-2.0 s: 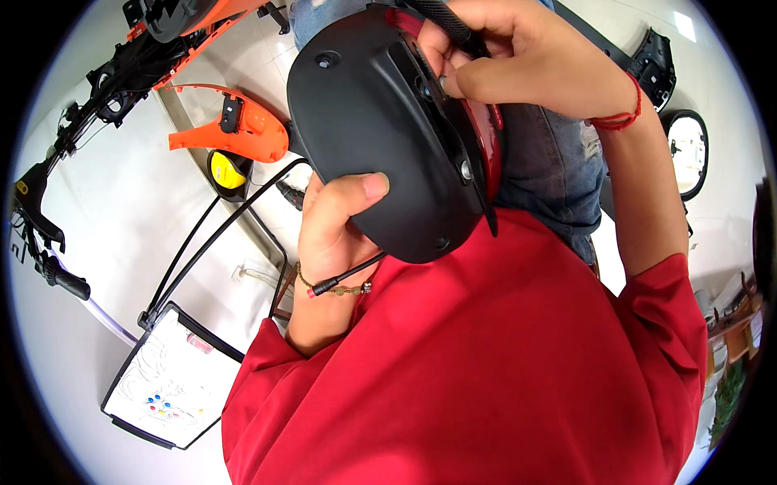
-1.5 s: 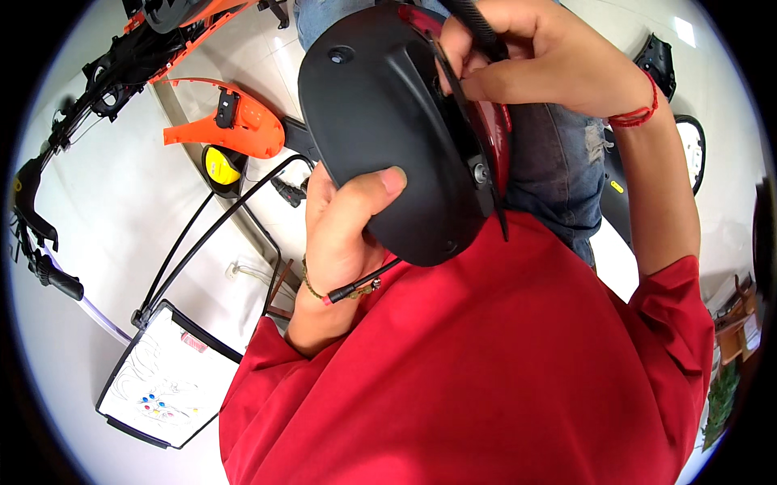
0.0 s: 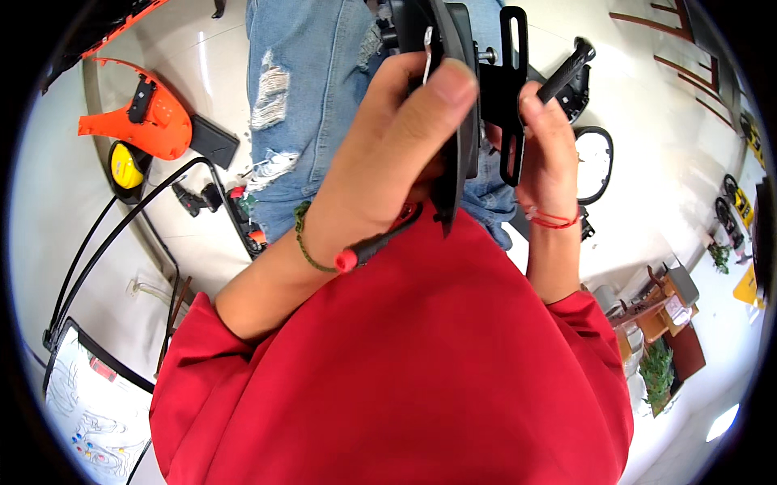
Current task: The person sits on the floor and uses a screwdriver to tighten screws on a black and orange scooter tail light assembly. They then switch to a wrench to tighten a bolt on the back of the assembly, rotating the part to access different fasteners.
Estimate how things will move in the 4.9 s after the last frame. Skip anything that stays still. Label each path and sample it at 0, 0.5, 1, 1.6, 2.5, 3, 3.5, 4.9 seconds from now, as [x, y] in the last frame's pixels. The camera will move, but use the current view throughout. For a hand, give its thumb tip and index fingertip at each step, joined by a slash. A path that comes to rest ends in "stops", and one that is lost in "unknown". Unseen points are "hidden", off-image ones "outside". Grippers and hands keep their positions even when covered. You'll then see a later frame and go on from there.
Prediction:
black scooter tail light assembly: [459, 103] [475, 101] [489, 97] [501, 100] [514, 93] [527, 100] [527, 99] [513, 102]
black angled screwdriver: [561, 76] [587, 126] [582, 144] [591, 146] [608, 132] [618, 136] [618, 132] [604, 132]
small silver wrench: [427, 58] [383, 103] [432, 113] [416, 102] [470, 145] [492, 132] hidden [475, 141]
left hand: [451, 69]/[451, 82] [396, 135]/[420, 117] [432, 144]/[454, 140] [406, 132]/[430, 152] [462, 160]/[446, 154] [464, 155]/[454, 149] [456, 148]/[458, 138] [466, 156]/[448, 143]
right hand: [526, 97]/[507, 98] [607, 112]/[559, 105] [588, 133]/[554, 125] [579, 134]/[546, 123] [590, 126]/[557, 115] [592, 136]/[560, 116] [590, 131]/[557, 119] [588, 127]/[557, 116]

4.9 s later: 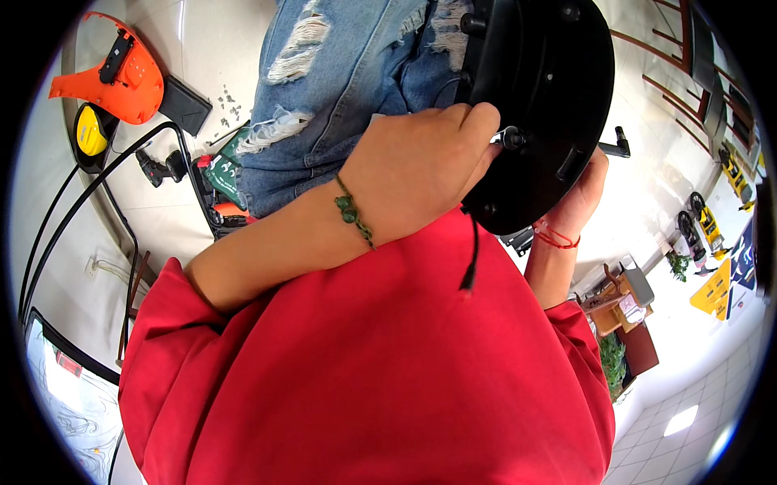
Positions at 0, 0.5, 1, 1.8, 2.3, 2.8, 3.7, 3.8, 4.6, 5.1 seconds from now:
black scooter tail light assembly: [534, 107] [514, 99] [462, 91] [404, 100] [408, 96] [450, 95] [469, 93] [470, 92] [479, 94] [478, 89]
black angled screwdriver: [607, 149] [606, 146] [558, 136] [555, 124] [564, 119] [570, 112] [569, 121] [569, 122] [580, 131] [584, 112]
left hand: [486, 151]/[471, 136] [486, 140]/[474, 128] [442, 154]/[444, 137] [413, 172]/[430, 152] [424, 176]/[440, 165] [441, 160]/[450, 145] [460, 160]/[460, 137] [461, 162]/[462, 140] [466, 158]/[462, 150] [468, 153]/[458, 149]
right hand: [593, 141]/[567, 125] [594, 131]/[562, 115] [566, 128]/[530, 116] [565, 117]/[541, 107] [566, 105]/[542, 107] [583, 106]/[555, 97] [627, 108]/[570, 70] [614, 104]/[572, 70] [618, 130]/[627, 103] [625, 119]/[631, 99]

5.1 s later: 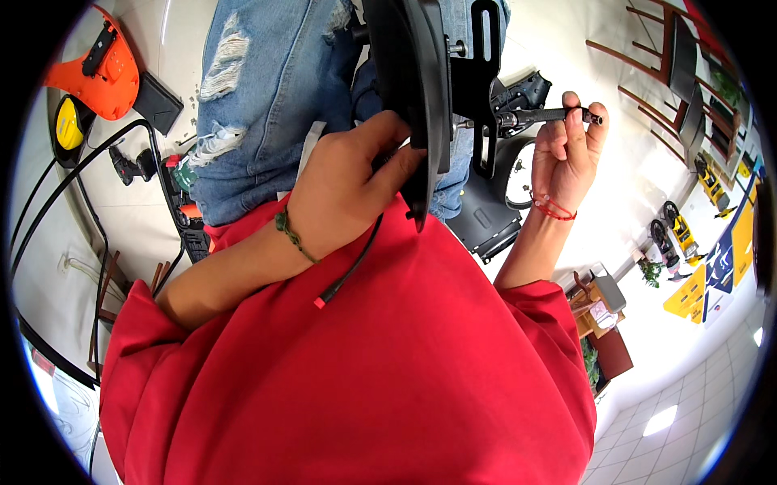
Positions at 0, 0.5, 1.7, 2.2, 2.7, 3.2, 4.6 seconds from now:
black scooter tail light assembly: [427, 91] [432, 94] [430, 95] [449, 93] [442, 95] [447, 94] [452, 94]
black angled screwdriver: [544, 115] [544, 94] [546, 112] [549, 115] [548, 115] [551, 107] [554, 113]
small silver wrench: hidden [413, 137] [412, 136] [436, 128] [435, 120] [428, 129] [431, 132]
left hand: [413, 157]/[404, 153] [423, 151]/[408, 151] [429, 141]/[413, 144] [434, 142]/[412, 139] [428, 136]/[410, 124] [432, 142]/[411, 139] [424, 143]/[419, 143]
right hand: [588, 123]/[596, 102] [570, 110]/[562, 76] [604, 112]/[575, 76] [577, 116]/[569, 85] [576, 120]/[572, 91] [604, 118]/[580, 90] [607, 102]/[585, 79]

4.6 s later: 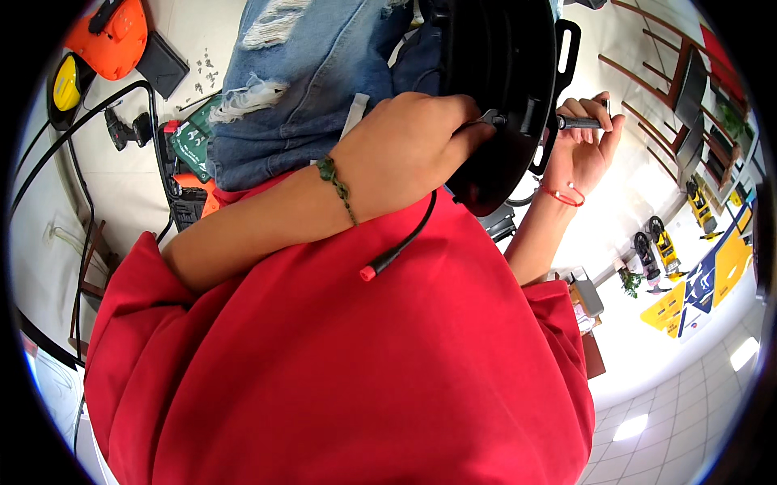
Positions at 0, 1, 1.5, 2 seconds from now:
black scooter tail light assembly: [500, 91] [518, 96] [501, 87] [481, 91]
black angled screwdriver: [577, 122] [586, 119] [607, 189] [608, 137]
small silver wrench: [475, 122] [491, 126] [485, 127] [459, 130]
left hand: [469, 132]/[460, 131] [489, 139]/[476, 147] [483, 139]/[469, 140] [478, 139]/[455, 142]
right hand: [625, 121]/[610, 98] [591, 123]/[587, 90] [579, 149]/[602, 131] [574, 168]/[583, 110]

